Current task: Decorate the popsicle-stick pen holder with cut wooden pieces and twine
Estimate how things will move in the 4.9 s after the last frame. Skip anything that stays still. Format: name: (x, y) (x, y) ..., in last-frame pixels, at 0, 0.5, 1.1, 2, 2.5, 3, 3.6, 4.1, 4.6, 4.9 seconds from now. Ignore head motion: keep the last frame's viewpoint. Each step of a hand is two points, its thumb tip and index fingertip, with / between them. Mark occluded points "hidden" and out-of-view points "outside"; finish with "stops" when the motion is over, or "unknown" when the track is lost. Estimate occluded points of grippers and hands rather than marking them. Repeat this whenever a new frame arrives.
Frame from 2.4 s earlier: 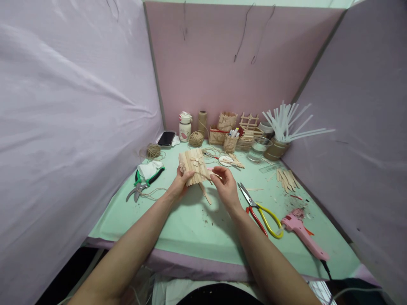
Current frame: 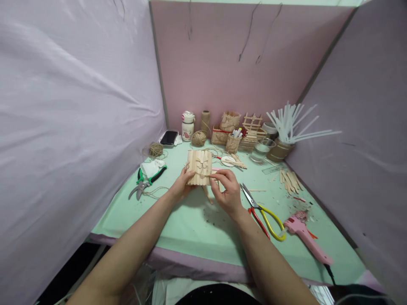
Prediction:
left hand: (196, 170)/(197, 162) (197, 173)/(190, 160) (196, 170)/(197, 160) (198, 173)/(184, 156) (204, 178)/(186, 157) (202, 175)/(187, 159) (201, 175)/(186, 158) (197, 170)/(188, 159) stops
right hand: (213, 180)/(209, 177) (209, 178)/(211, 179) (212, 178)/(211, 179) (211, 178)/(210, 178) (209, 177)/(210, 179) (207, 178)/(210, 181) (208, 178)/(210, 180) (217, 175)/(218, 175) (299, 234)/(308, 233) (297, 234)/(308, 230)

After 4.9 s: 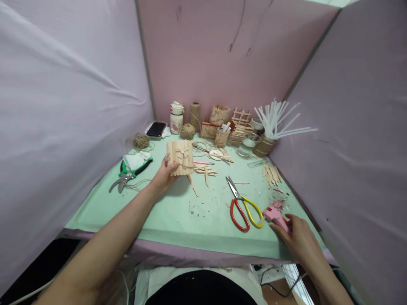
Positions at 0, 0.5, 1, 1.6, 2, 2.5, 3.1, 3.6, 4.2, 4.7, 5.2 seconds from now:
pink hot glue gun: (279, 219) (282, 206) (218, 191) (214, 193) (217, 194) (217, 195) (217, 196) (255, 196) (276, 216) stops
left hand: (177, 162)/(174, 152) (176, 163)/(170, 152) (177, 171)/(167, 148) (179, 175)/(169, 148) (179, 174)/(170, 150) (179, 174)/(171, 150) (180, 175)/(171, 150) (178, 168)/(168, 150) stops
right hand: (270, 220)/(280, 216) (273, 211)/(266, 206) (219, 198)/(212, 201) (213, 198)/(206, 209) (215, 199)/(207, 203) (213, 202)/(209, 210) (212, 202)/(210, 209) (252, 201)/(252, 203) (235, 194)/(238, 192) (190, 174)/(193, 179) (193, 174)/(195, 174)

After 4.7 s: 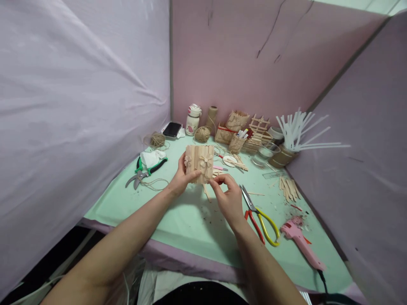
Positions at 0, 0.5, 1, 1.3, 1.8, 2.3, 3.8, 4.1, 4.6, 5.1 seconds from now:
popsicle-stick pen holder: (199, 164) (199, 163) (200, 164) (200, 164) (201, 164) (201, 164) (196, 157) (195, 156) (198, 158) (205, 171)
pink hot glue gun: (299, 239) (299, 239) (299, 239) (299, 239) (299, 239) (299, 239) (299, 239) (300, 235) (297, 235) (297, 227)
left hand: (199, 171)/(188, 152) (199, 172)/(188, 152) (199, 172)/(188, 152) (200, 172)/(188, 152) (200, 173)/(189, 151) (200, 172)/(190, 153) (184, 155)/(196, 154) (183, 156)/(196, 152) (186, 160)/(198, 157) (193, 171)/(207, 169)
right hand: (212, 179)/(213, 184) (214, 179)/(216, 179) (210, 176)/(215, 173) (211, 175)/(215, 173) (208, 175)/(216, 169) (209, 175)/(218, 167) (244, 189)/(241, 188) (300, 225)/(298, 229) (291, 237)/(299, 236) (290, 236)/(273, 230)

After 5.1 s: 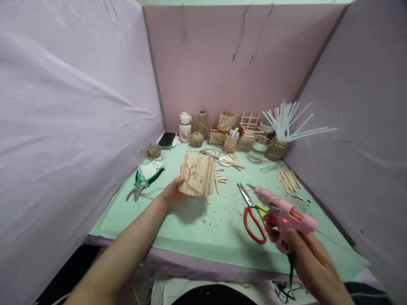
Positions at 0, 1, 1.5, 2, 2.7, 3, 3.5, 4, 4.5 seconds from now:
pink hot glue gun: (287, 217) (236, 214) (235, 214) (246, 211) (293, 230) stops
right hand: (282, 227)/(268, 223) (235, 225)/(226, 226) (236, 224)/(229, 228) (248, 218)/(241, 214) (279, 211)/(281, 207) (202, 190)/(208, 189) (203, 188)/(208, 187) (204, 188)/(211, 180) (205, 187)/(215, 178)

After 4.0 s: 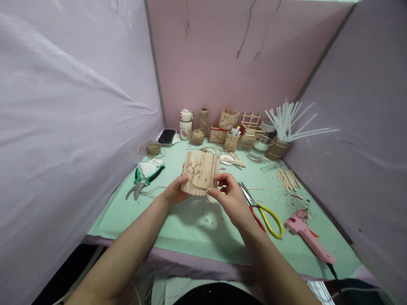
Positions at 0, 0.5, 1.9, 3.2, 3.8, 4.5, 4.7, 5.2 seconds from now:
popsicle-stick pen holder: (200, 173) (200, 173) (194, 166) (199, 170) (187, 176) (186, 179) stops
pink hot glue gun: (305, 233) (305, 233) (302, 228) (263, 204) (311, 227) (314, 231) stops
red and yellow scissors: (256, 207) (256, 207) (256, 207) (256, 207) (256, 207) (259, 205) (265, 209) (289, 198)
left hand: (190, 175)/(205, 169) (190, 176)/(205, 169) (193, 171)/(191, 161) (204, 185)/(182, 154) (192, 193)/(173, 159) (186, 201)/(165, 166) (196, 213)/(189, 194) (249, 199)/(251, 192)
right hand: (208, 187)/(215, 179) (209, 186)/(219, 177) (296, 231)/(307, 236) (266, 213)/(259, 205) (307, 229)/(321, 231) (266, 222)/(266, 217) (271, 224)/(273, 218) (291, 208)/(296, 205)

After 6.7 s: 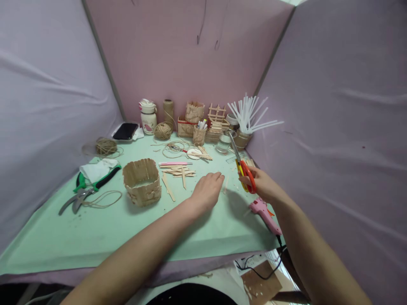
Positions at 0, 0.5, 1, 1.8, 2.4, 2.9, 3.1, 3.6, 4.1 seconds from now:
red and yellow scissors: (242, 165) hidden hidden (268, 196) (252, 193) (235, 187) (231, 189) (230, 232) (225, 231)
thin cut wooden stick: hidden hidden hidden (233, 184) (210, 177) (209, 221) (208, 224) (210, 220) (209, 227)
left hand: (219, 187)/(224, 183) (227, 197)/(230, 194) (219, 215)/(221, 217) (226, 188)/(225, 186) (225, 185)/(222, 185) (209, 201)/(211, 202) (218, 209)/(216, 212) (217, 202)/(214, 204) (216, 207)/(213, 209)

